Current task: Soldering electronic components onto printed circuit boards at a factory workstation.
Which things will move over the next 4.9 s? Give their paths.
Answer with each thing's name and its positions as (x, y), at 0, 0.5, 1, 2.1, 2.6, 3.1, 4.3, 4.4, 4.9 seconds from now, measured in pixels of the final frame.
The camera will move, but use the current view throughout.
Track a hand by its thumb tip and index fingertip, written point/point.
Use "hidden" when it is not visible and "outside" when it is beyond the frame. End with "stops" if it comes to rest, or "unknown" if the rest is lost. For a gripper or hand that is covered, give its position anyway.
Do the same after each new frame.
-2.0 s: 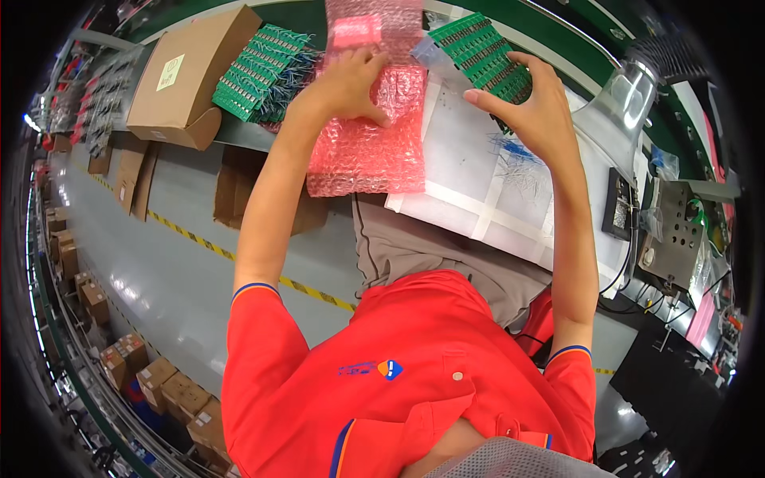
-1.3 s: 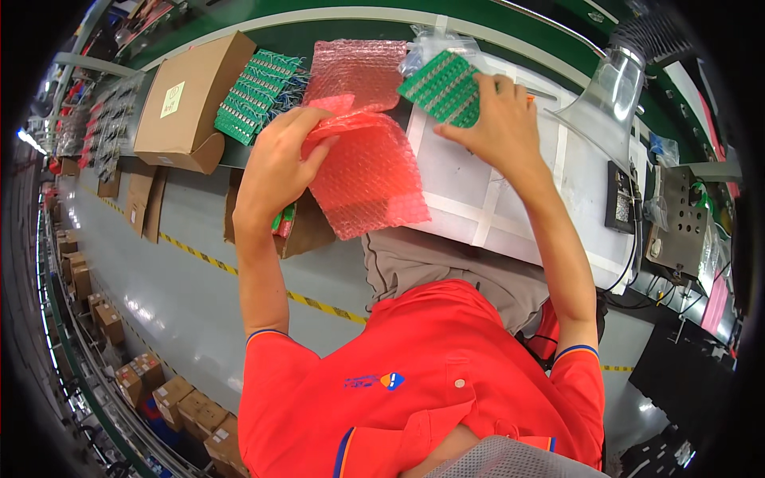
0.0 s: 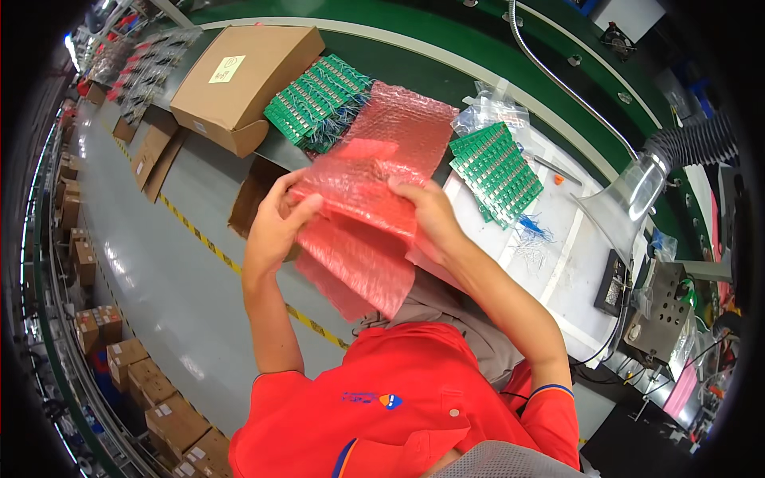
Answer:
long folded pink bubble wrap sheet: (356, 221) (338, 221) (356, 220) (342, 178) (348, 173) (362, 165) (362, 165) (362, 165) (360, 177)
pink bubble wrap sheet: (321, 155) (321, 155) hidden (316, 73) (318, 74) (318, 73) hidden hidden (328, 147)
left hand: (316, 195)/(309, 172) (301, 126)/(268, 104) (346, 159)/(308, 139) (428, 144)/(412, 115) (428, 142)/(410, 117) (341, 160)/(318, 145) (292, 113)/(270, 114) (291, 114)/(268, 114) (377, 174)/(375, 146)
right hand: (391, 179)/(380, 169) (361, 208)/(355, 205) (386, 200)/(399, 189) (328, 88)/(344, 90) (327, 96)/(347, 96) (325, 96)/(353, 91) (313, 88)/(331, 96) (312, 89)/(326, 93) (330, 79)/(337, 85)

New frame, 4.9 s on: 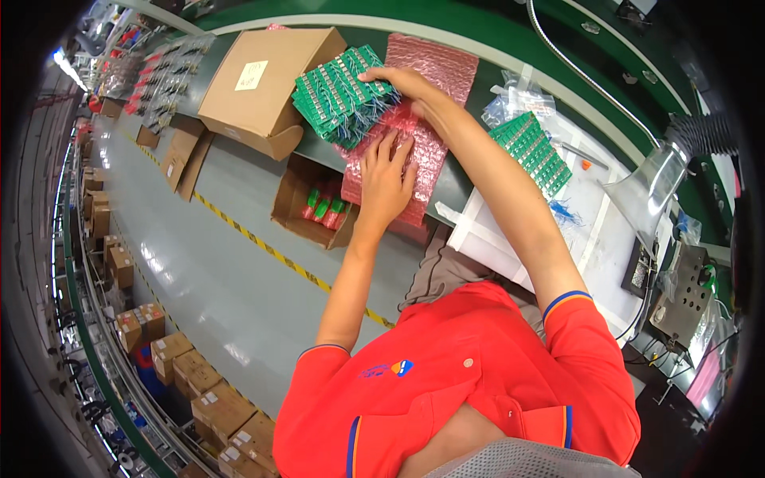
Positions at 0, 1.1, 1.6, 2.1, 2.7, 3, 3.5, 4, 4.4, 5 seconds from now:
long folded pink bubble wrap sheet: (400, 173) (409, 171) (411, 169) (402, 161) (418, 173) (417, 166) stops
stack of green circuit boards with blue wires: (344, 93) (448, 50) (459, 38) (480, 17) (430, 55) (428, 68) (427, 74) (407, 66) (411, 66) (440, 53)
pink bubble wrap sheet: (365, 141) (417, 96) (423, 83) (436, 55) (416, 100) (420, 112) (434, 113) (436, 109) (440, 109) (439, 102)
left hand: (415, 165)/(411, 139) (417, 136)/(397, 109) (418, 120)/(366, 87) (417, 120)/(366, 80) (429, 135)/(398, 95) (407, 134)/(392, 117) (391, 66)/(390, 83) (379, 77)/(390, 78) (382, 77)/(392, 78) (420, 118)/(409, 94)
right hand: (359, 78)/(366, 81) (477, 43)/(466, 46) (503, 31)/(486, 34) (529, 17)/(508, 11) (451, 58)/(456, 57) (448, 65)/(449, 66) (444, 47)/(436, 58) (415, 63)/(458, 57) (414, 64)/(429, 68) (465, 33)/(455, 38)

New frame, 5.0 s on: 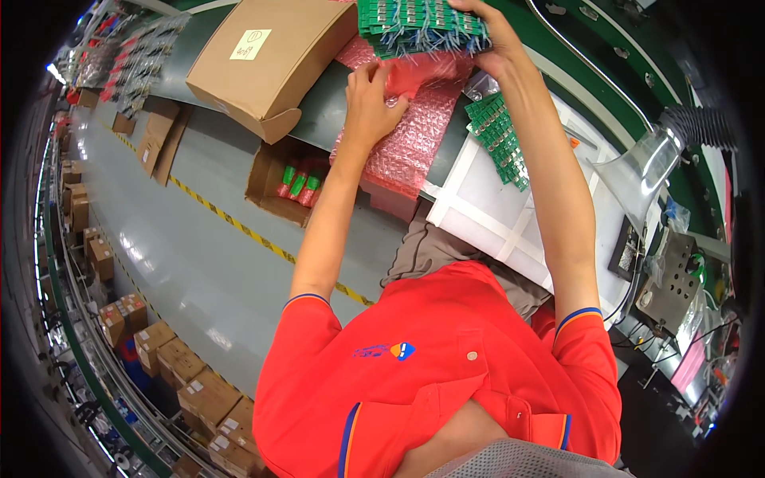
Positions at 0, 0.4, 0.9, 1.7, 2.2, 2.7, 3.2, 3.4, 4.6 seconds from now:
stack of green circuit boards with blue wires: (423, 24) (452, 9) (421, 34) (419, 42) stops
pink bubble wrap sheet: (421, 72) (328, 28) (307, 21) (303, 15) (313, 14) (309, 16) outside (359, 5) (359, 5)
left hand: (399, 89)/(389, 65) (331, 52)/(337, 60) (304, 42)/(316, 52) (289, 45)/(293, 54) (278, 42)/(236, 35) (302, 42)/(275, 27) (314, 24)/(289, 11) (468, 158)/(463, 150) (486, 168)/(482, 170)
right hand: (451, 3)/(440, 8) outside (435, 33)/(442, 33) (428, 38)/(430, 40) (444, 60)/(473, 40) (551, 261)/(549, 239) (572, 282)/(574, 268) (571, 275)/(569, 266) (659, 440)/(667, 437)

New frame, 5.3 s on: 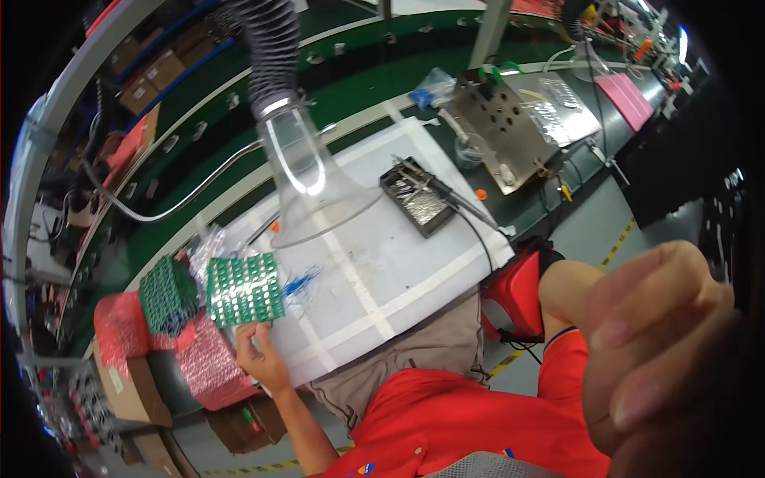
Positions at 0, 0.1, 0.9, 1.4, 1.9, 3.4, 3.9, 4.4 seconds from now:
right hand: (614, 417)/(616, 401) (580, 445)/(586, 427) outside/(645, 476) unknown

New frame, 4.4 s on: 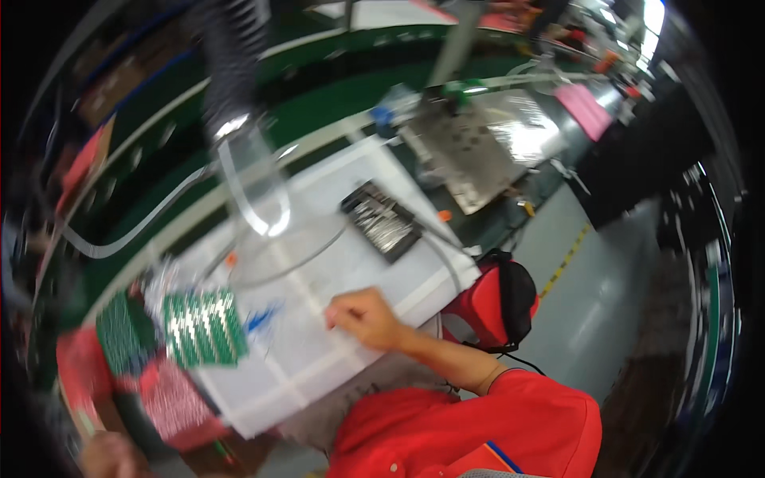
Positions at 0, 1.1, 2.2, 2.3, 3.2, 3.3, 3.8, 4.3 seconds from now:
right hand: (327, 312)/(332, 324) (339, 297)/(343, 314) (346, 291)/(355, 311) (348, 288)/(357, 307) (348, 281)/(358, 303) (348, 282)/(357, 304) (345, 294)/(354, 313) (348, 289)/(355, 308)

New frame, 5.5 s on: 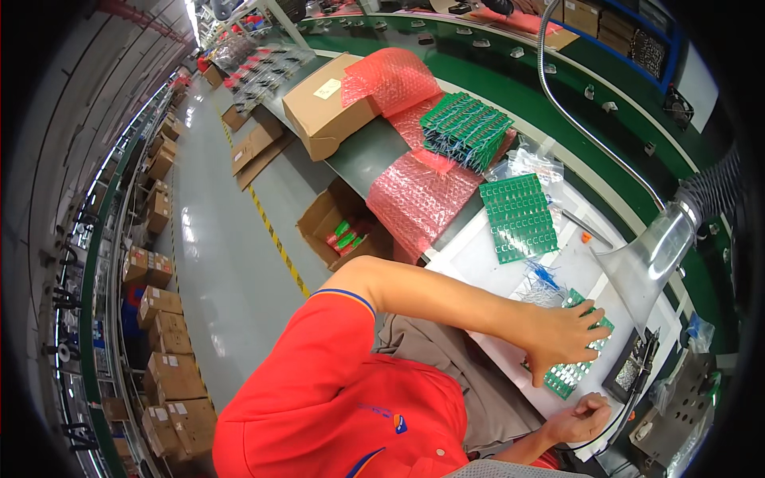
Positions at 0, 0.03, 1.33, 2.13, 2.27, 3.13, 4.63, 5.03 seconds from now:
green circuit board panel with silver components: (571, 344) (573, 342) (582, 326) stops
left hand: (536, 378)/(586, 351) (540, 375)/(589, 349) (510, 232)/(521, 200) (524, 298)/(539, 281) (527, 296)/(537, 284) (529, 282)/(531, 277) (535, 271)/(545, 270) (532, 316)/(539, 314)
right hand: (608, 404)/(587, 410) (608, 402)/(586, 408) (613, 395)/(588, 403) (608, 398)/(585, 406) (608, 398)/(584, 406) (609, 396)/(586, 404) (598, 389)/(574, 392) (539, 356)/(554, 349)

